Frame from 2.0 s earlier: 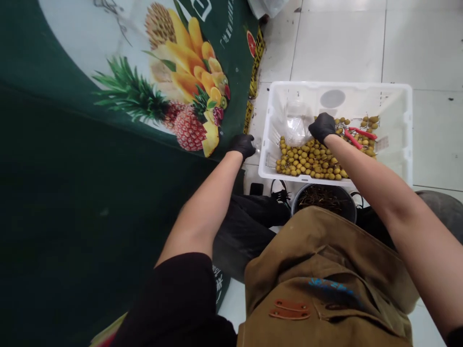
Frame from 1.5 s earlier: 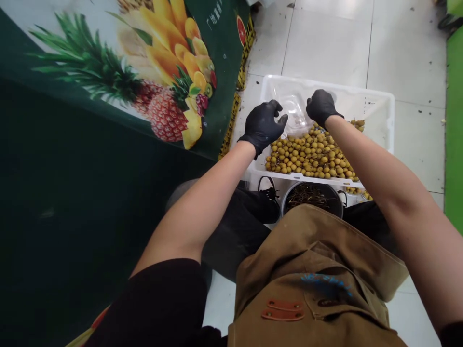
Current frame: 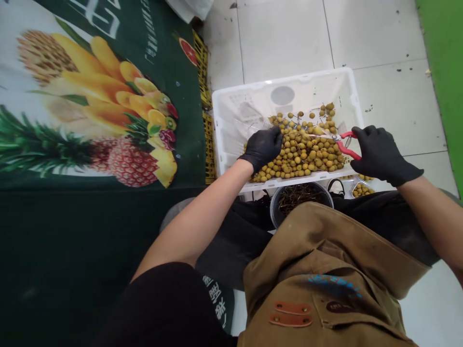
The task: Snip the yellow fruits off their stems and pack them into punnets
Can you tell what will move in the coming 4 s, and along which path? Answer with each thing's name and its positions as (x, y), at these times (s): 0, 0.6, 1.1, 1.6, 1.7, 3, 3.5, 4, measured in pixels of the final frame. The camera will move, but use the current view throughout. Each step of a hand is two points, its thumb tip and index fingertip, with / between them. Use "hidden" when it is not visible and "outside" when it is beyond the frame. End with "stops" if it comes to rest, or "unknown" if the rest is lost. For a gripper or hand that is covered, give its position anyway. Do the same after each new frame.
red-handled scissors: (339, 139) (324, 135) (319, 146) (326, 137) (325, 137) (336, 142) (340, 136) (350, 133)
thin brown twig: hidden hidden hidden hidden hidden (291, 139) (290, 138) (306, 195)
left hand: (280, 136)/(281, 137) (298, 126)/(292, 137) (298, 126)/(279, 144) (288, 127)/(285, 148) (286, 126)/(283, 147) (293, 139)/(289, 143) (298, 142)/(291, 150) (301, 206)/(303, 201)
right hand: (349, 158)/(350, 134) (339, 162)/(337, 122) (336, 164)/(331, 127) (340, 159)/(341, 122) (339, 160)/(340, 122) (346, 156)/(349, 142) (354, 152)/(354, 133) (366, 151)/(365, 130)

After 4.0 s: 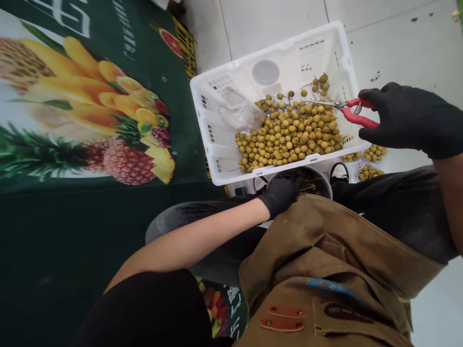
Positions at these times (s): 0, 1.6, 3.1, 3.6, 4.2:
red-handled scissors: (343, 106) (305, 148) (321, 129) (329, 111) (320, 132)
short fruit stem: hidden (276, 143) (266, 123) (285, 172) hidden
left hand: (295, 194)/(299, 189) (283, 147)/(276, 146) (277, 122)/(276, 129) (275, 168)/(276, 174) (276, 146)/(278, 145)
right hand: (361, 125)/(361, 100) (315, 166)/(315, 161) (340, 143)/(334, 114) (340, 134)/(345, 116) (335, 145)/(337, 129)

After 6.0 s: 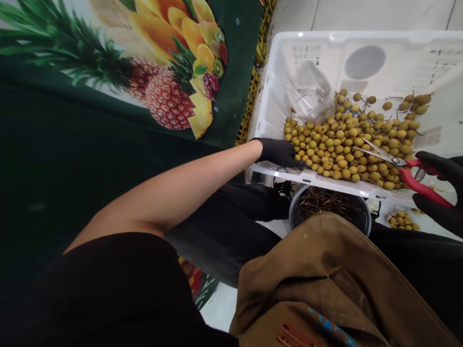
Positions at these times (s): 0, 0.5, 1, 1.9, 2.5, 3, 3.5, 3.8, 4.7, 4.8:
red-handled scissors: (401, 164) (375, 160) (364, 163) (417, 161) (426, 133) (415, 149) (437, 143) (432, 143) (420, 150) (421, 150)
short fruit stem: hidden (298, 123) (325, 137) (331, 205) hidden hidden hidden hidden hidden hidden
left hand: (295, 165)/(289, 167) (291, 142)/(289, 147) (314, 136)/(312, 145) (323, 203)/(320, 206) (335, 129)/(345, 124) (348, 115)/(348, 116) (341, 163)/(345, 162) (323, 137)/(334, 132) (333, 139)/(333, 131) (333, 139)/(332, 131)
right hand: (414, 186)/(413, 158) (395, 181)/(390, 151) (392, 184)/(382, 159) (439, 181)/(444, 156) (437, 162)/(444, 130) (431, 173)/(435, 146) (454, 172)/(458, 139) (447, 169)/(449, 140) (432, 176)/(433, 147) (435, 177)/(434, 148)

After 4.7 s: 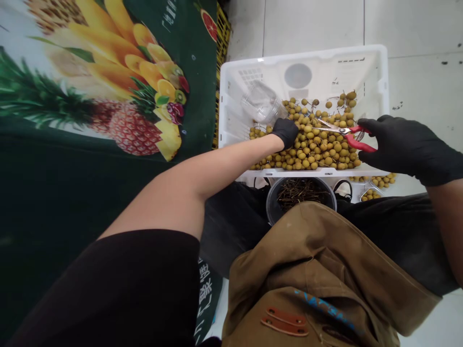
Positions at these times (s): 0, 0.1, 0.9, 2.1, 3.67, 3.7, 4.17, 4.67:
red-handled scissors: (347, 132) (348, 132) (346, 135) (354, 122) (354, 133) (353, 136) (343, 137) (334, 139)
branched stem with yellow fruits: hidden hidden hidden hidden (312, 141) (312, 140) (309, 122) (303, 104)
left hand: (292, 139)/(292, 133) (292, 139)/(291, 133) (292, 130)/(292, 125) (310, 154)/(310, 154) (302, 140)/(303, 141) (301, 139)/(303, 139) (302, 120)/(302, 125) (303, 99)/(298, 109)
right hand: (358, 149)/(357, 128) (360, 149)/(359, 129) (354, 153)/(354, 131) (364, 139)/(366, 119) (364, 148)/(364, 129) (363, 149)/(363, 130) (354, 149)/(353, 132) (344, 152)/(343, 129)

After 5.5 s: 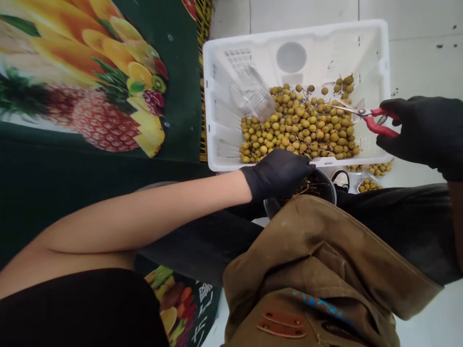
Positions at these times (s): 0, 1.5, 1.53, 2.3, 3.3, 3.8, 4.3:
red-handled scissors: (365, 115) (354, 118) (354, 116) (336, 136) (335, 129) stops
branched stem with yellow fruits: hidden (309, 111) (309, 110) (304, 129) (296, 96) (297, 89) (304, 94)
right hand: (379, 131)/(383, 108) (365, 134)/(363, 114) (366, 133)/(364, 112) (344, 144)/(350, 147) (350, 141)/(344, 133) (347, 143)/(340, 135) (345, 140)/(344, 134)

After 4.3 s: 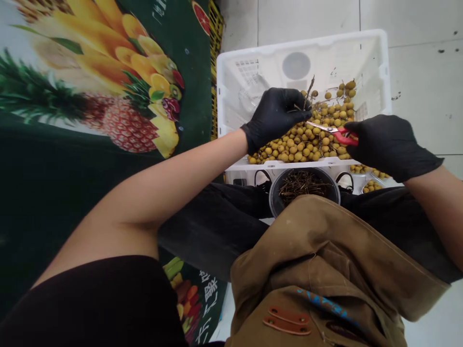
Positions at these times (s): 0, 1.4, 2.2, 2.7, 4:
red-handled scissors: (336, 132) (351, 108) (346, 116) (340, 132) (341, 137)
small sprig of yellow fruit: hidden hidden hidden (296, 122) (314, 123)
left hand: (313, 118)/(306, 116) (289, 133)/(295, 128) (299, 135)/(296, 135) (291, 130)/(292, 129) (305, 124)/(310, 122)
right hand: (347, 141)/(347, 136) (361, 125)/(357, 111) (352, 126)/(352, 117) (352, 142)/(351, 131) (361, 140)/(359, 144)

